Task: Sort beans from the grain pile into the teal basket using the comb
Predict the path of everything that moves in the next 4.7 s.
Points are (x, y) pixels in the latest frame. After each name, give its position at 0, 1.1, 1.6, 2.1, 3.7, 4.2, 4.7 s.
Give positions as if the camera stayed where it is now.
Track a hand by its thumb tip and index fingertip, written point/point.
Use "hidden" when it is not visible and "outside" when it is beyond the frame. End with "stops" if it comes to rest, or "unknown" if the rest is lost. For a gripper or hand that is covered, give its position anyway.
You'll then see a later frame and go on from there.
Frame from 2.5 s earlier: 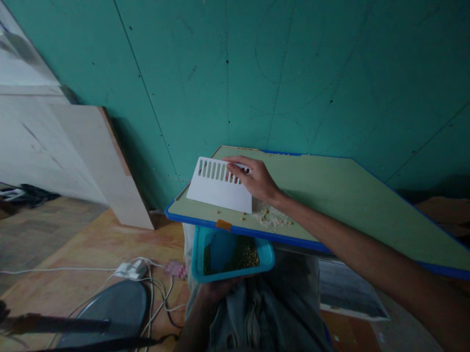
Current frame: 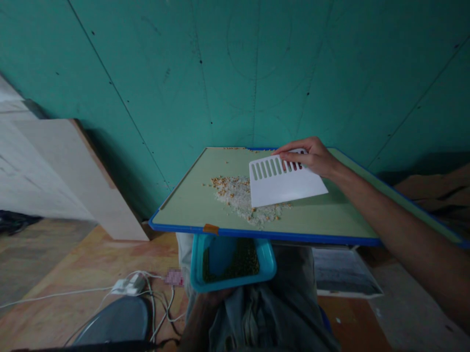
white slotted plastic comb: (285, 180) (287, 187) (288, 189) (288, 192) (282, 186) (255, 198) (263, 177)
left hand: (221, 260)/(230, 252) (233, 280)/(232, 266) (228, 265)/(232, 260) (232, 282)/(231, 269) (226, 264)/(233, 254) (207, 258)/(228, 248) (217, 260)/(231, 253)
right hand: (280, 157)/(274, 155) (280, 162)/(273, 161) (280, 163)/(273, 163) (280, 165)/(273, 165) (276, 161)/(270, 159) (260, 181)/(251, 173) (268, 157)/(263, 154)

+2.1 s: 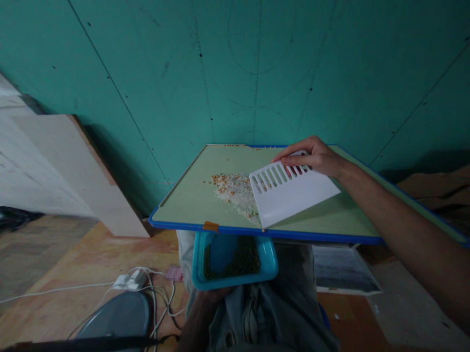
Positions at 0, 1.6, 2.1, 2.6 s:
white slotted plastic comb: (290, 191) (283, 184) (256, 196) (264, 175)
left hand: (232, 279)/(231, 266) (226, 261)/(233, 252) (207, 255)/(228, 245) (217, 258)/(232, 251)
right hand: (282, 163)/(274, 162) (277, 159)/(271, 156) (261, 179)/(252, 170) (270, 154)/(264, 151)

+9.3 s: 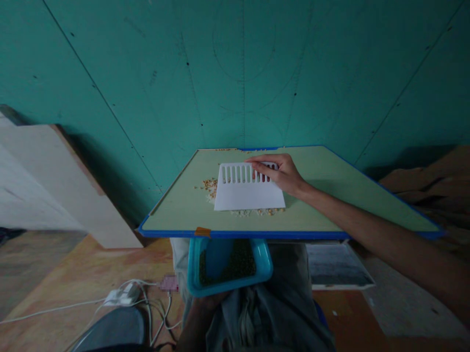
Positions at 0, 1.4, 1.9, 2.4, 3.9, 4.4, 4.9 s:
white slotted plastic comb: (250, 187) (250, 193) (250, 190) (251, 194) (246, 207) (228, 194) (224, 174)
teal plastic basket: hidden (240, 266) (246, 265) hidden (264, 262) (244, 260) (230, 255)
right hand: (253, 165)/(246, 163) (253, 170)/(246, 168) (254, 168)/(247, 166) (254, 171)/(247, 169) (253, 187)/(242, 183) (232, 176)/(225, 172) (225, 149)/(221, 149)

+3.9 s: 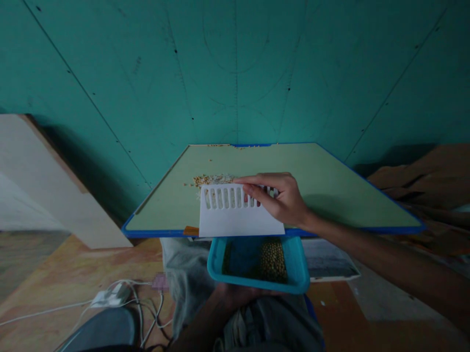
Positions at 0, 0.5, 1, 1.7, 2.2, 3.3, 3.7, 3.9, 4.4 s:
white slotted plastic comb: (239, 210) (220, 196) (216, 174) (224, 176) (221, 181) (206, 191) (207, 191) (207, 192) (201, 199)
teal plastic basket: (258, 263) (237, 261) (223, 255) (210, 258) hidden (206, 260) stops
left hand: (238, 245)/(268, 246) (235, 276)/(240, 261) (203, 252)/(223, 239) (181, 258)/(204, 245) unknown
right hand: (246, 189)/(235, 184) (224, 176)/(217, 171) (217, 147)/(212, 146) (225, 152)/(219, 150) (220, 158)/(214, 156) (208, 169)/(200, 165) (208, 168)/(202, 163) (208, 168)/(202, 165) (202, 175)/(194, 170)

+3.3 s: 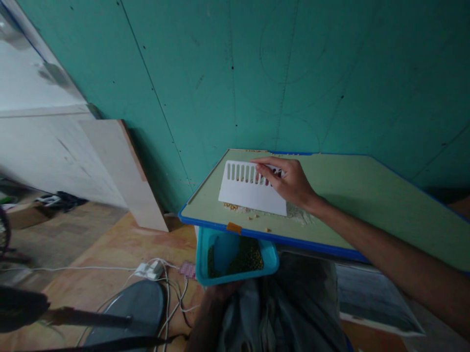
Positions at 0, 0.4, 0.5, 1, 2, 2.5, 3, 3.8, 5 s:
white slotted plastic comb: (253, 188) (253, 188) (253, 189) (248, 194) (243, 197) (243, 195) (241, 198) (240, 199) (237, 201)
right hand: (258, 168)/(250, 164) (258, 167)/(251, 162) (258, 167)/(250, 164) (252, 172)/(244, 168) (248, 178)/(239, 171) (249, 175)/(242, 169) (247, 177)/(239, 172) (246, 178)/(238, 173) (242, 180)/(234, 174)

